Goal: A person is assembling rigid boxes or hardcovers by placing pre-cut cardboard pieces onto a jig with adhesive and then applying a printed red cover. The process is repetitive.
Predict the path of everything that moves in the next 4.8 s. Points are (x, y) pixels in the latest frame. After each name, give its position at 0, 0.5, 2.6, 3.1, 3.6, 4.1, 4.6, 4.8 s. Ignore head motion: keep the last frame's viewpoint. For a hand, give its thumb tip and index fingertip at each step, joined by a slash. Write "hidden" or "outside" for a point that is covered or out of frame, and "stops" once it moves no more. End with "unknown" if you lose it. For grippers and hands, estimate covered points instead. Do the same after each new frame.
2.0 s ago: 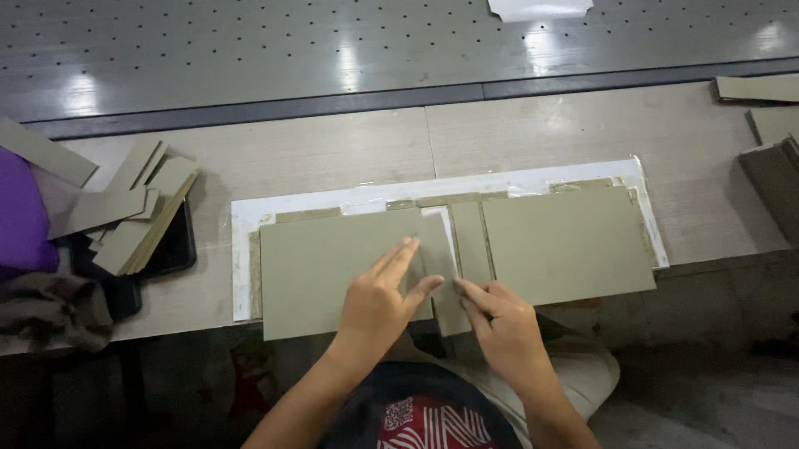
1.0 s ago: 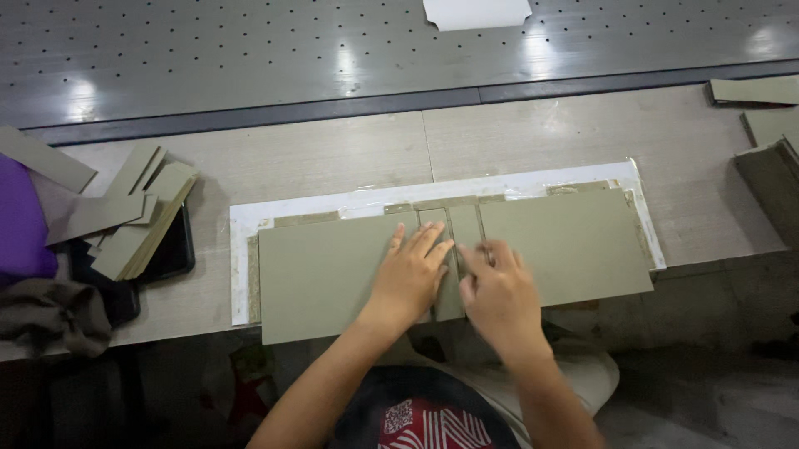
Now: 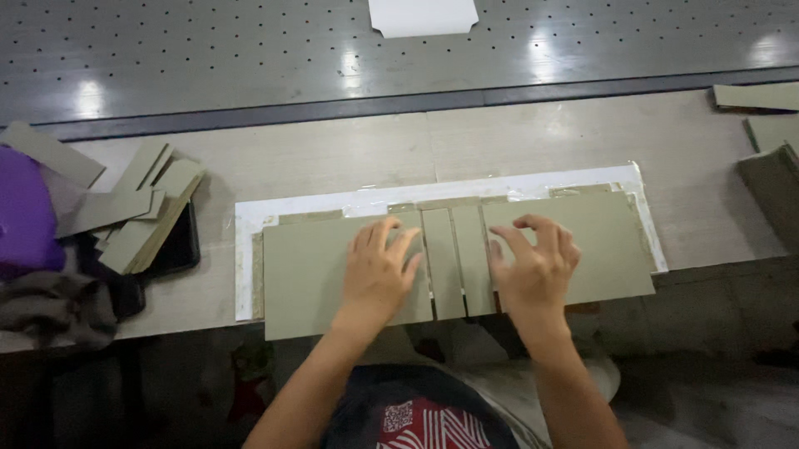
red printed cover sheet with white back: (423, 15) (423, 15) (543, 156) (613, 147) (479, 261) (475, 255) (472, 257) (466, 255)
left hand: (417, 256)/(415, 236) (409, 268)/(399, 236) (272, 150)/(252, 141) (152, 186)/(144, 167) (241, 266)/(243, 247) (245, 264)/(249, 237) stops
right hand: (494, 247)/(496, 234) (486, 223)/(485, 209) unknown

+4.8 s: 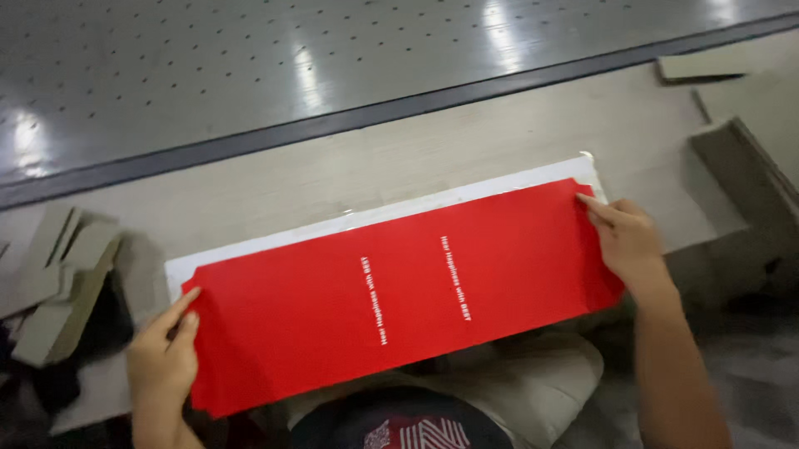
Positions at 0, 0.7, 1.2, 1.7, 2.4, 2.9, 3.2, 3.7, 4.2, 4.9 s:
red printed cover sheet with white back: (406, 293) (429, 283) (438, 280) (442, 281) (445, 280) (446, 280) (448, 280) (448, 280) (432, 285) (422, 282)
left hand: (191, 319)/(193, 291) (186, 316)/(197, 285) (189, 317)/(200, 286) (191, 318)/(202, 287) (196, 318)/(206, 287) (199, 319)/(208, 288) (199, 318)/(207, 287) (198, 318)/(206, 287) (215, 316)/(211, 288) (201, 320)/(196, 298)
right hand: (601, 214)/(581, 199) (600, 210)/(589, 192) (608, 207)/(597, 193) (610, 206)/(595, 193) (609, 202)/(594, 191) (608, 205)/(590, 195) (611, 206)/(595, 191) (613, 203)/(599, 191) (605, 208)/(628, 210) (611, 200)/(616, 195)

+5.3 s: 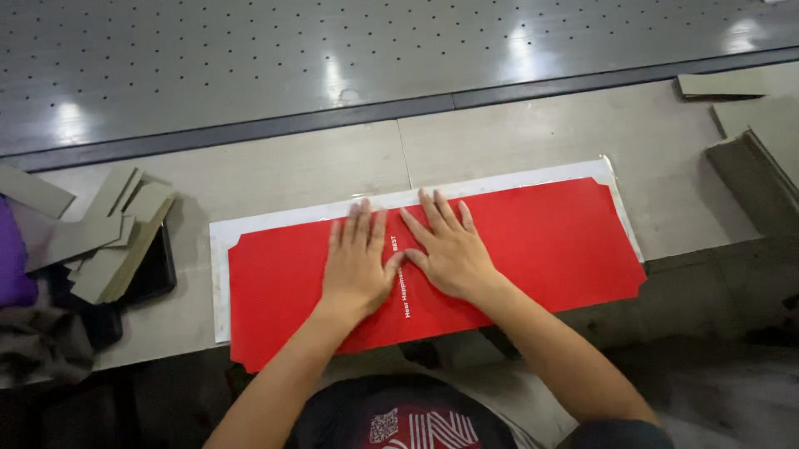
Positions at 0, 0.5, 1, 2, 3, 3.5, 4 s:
red printed cover sheet with white back: (437, 268) (437, 273) (438, 272) (435, 275) (331, 30) (287, 29) (287, 29)
narrow grey cardboard spine strip: hidden hidden hidden hidden (334, 29) (279, 26) (279, 26)
narrow grey cardboard spine strip: hidden hidden hidden hidden (366, 18) (304, 19) (304, 19)
large grey cardboard panel: hidden hidden hidden hidden (216, 44) (196, 56) (196, 56)
large grey cardboard panel: hidden hidden hidden hidden (459, 0) (378, 9) (378, 9)
large grey cardboard panel: hidden hidden hidden hidden hidden (755, 154) (765, 92)
left hand: (402, 254)/(383, 211) (283, 263)/(243, 233) (356, 289)/(333, 249) (283, 324)/(238, 289) (140, 61)/outside (232, 299)/(211, 256) (322, 285)/(319, 251)
right hand: (403, 252)/(402, 213) (557, 196)/(578, 166) (503, 255)/(514, 219) (547, 268)/(576, 225) outside (739, 163)/(760, 178) (760, 218)/(753, 208)

